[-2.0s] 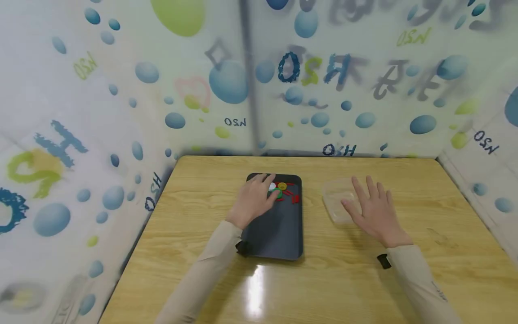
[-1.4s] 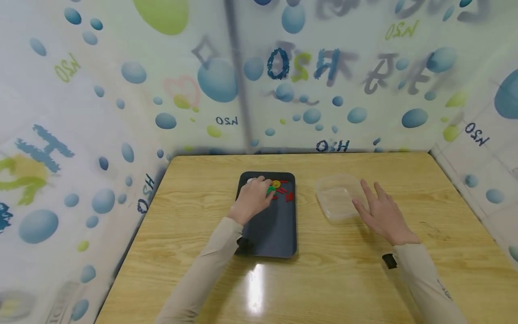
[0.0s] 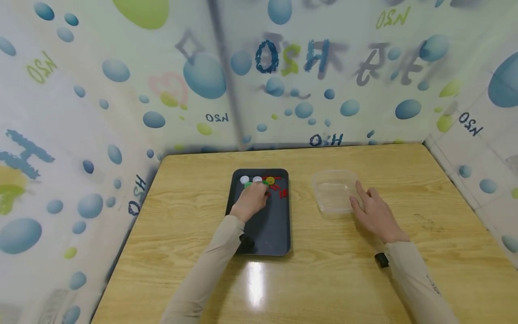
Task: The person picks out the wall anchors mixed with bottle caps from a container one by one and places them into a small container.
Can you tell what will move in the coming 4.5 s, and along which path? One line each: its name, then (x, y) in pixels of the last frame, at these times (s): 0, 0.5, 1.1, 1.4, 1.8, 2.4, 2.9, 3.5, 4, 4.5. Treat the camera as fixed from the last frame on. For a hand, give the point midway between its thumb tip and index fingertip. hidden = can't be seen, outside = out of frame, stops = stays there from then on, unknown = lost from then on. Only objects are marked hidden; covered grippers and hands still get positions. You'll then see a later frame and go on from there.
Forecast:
red wall anchor: hidden hidden hidden hidden (267, 192) (268, 188) (277, 187) (288, 183) (297, 180) (310, 181)
left hand: (263, 197) (261, 196) (260, 196) (260, 197) (262, 193) (263, 189) (270, 183) (280, 185) (290, 183) (303, 184)

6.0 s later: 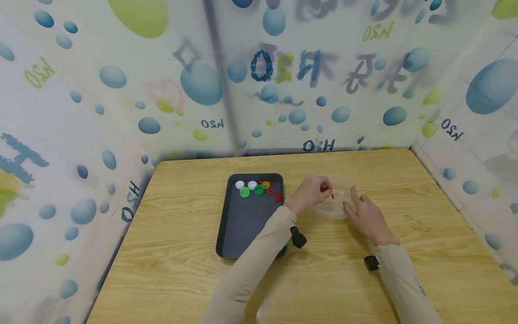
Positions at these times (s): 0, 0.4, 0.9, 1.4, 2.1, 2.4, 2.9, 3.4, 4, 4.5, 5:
red wall anchor: (276, 198) (276, 198) (276, 198) (276, 198) (276, 198) (276, 198) (276, 198) (276, 197) (276, 195) (276, 189) (279, 184)
left hand: (328, 192) (319, 189) (304, 184) (290, 182) (276, 186) (274, 191) (274, 194) (274, 198) (274, 194) (274, 189) (278, 183)

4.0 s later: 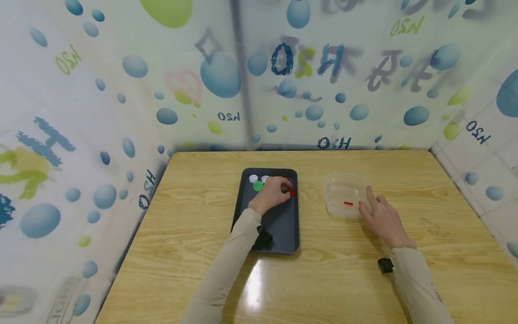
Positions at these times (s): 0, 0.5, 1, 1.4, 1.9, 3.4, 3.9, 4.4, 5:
red wall anchor: (291, 191) (291, 185) (294, 180) (302, 180) (312, 181) (343, 188) (334, 201) stops
left hand: (288, 190) (289, 185) (293, 179) (300, 180) (310, 181) (342, 189) (346, 190) (339, 187) (317, 178)

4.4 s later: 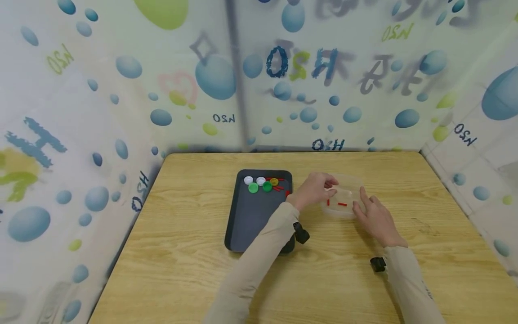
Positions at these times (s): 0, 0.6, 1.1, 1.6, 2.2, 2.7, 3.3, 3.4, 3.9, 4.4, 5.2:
red wall anchor: (287, 193) (287, 193) (287, 193) (287, 193) (287, 193) (287, 193) (287, 192) (287, 192) (287, 189) (289, 183) (303, 182)
left hand: (333, 188) (312, 179) (299, 177) (290, 177) (287, 184) (285, 190) (285, 191) (285, 191) (285, 188) (287, 183) (302, 182)

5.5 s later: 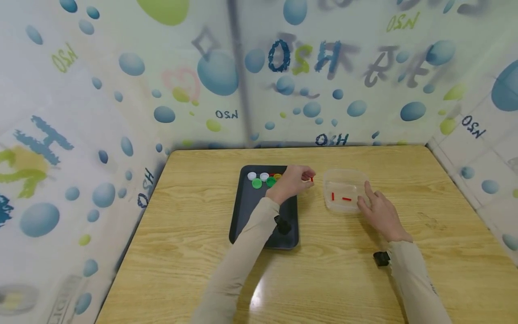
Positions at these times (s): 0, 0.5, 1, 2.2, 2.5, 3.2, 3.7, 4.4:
red wall anchor: (312, 179) (321, 179) (331, 181) (344, 188) (339, 194) stops
left hand: (310, 180) (320, 180) (330, 183) (347, 189) (339, 185) (316, 180) (300, 177) (289, 179)

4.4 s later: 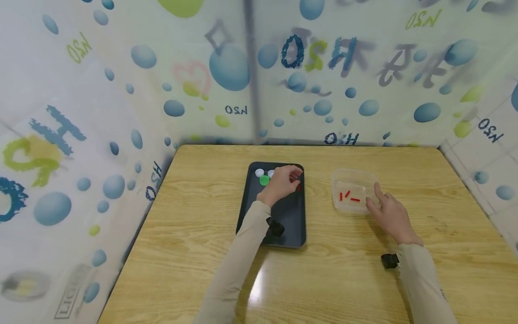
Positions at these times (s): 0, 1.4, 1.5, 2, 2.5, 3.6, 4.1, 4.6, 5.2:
red wall anchor: (299, 187) (299, 186) (300, 186) (299, 183) (303, 175) (332, 176) (346, 180) (352, 196) (352, 196)
left hand: (297, 178) (297, 184) (297, 184) (296, 182) (302, 174) (330, 176) (344, 181) (352, 185) (331, 177)

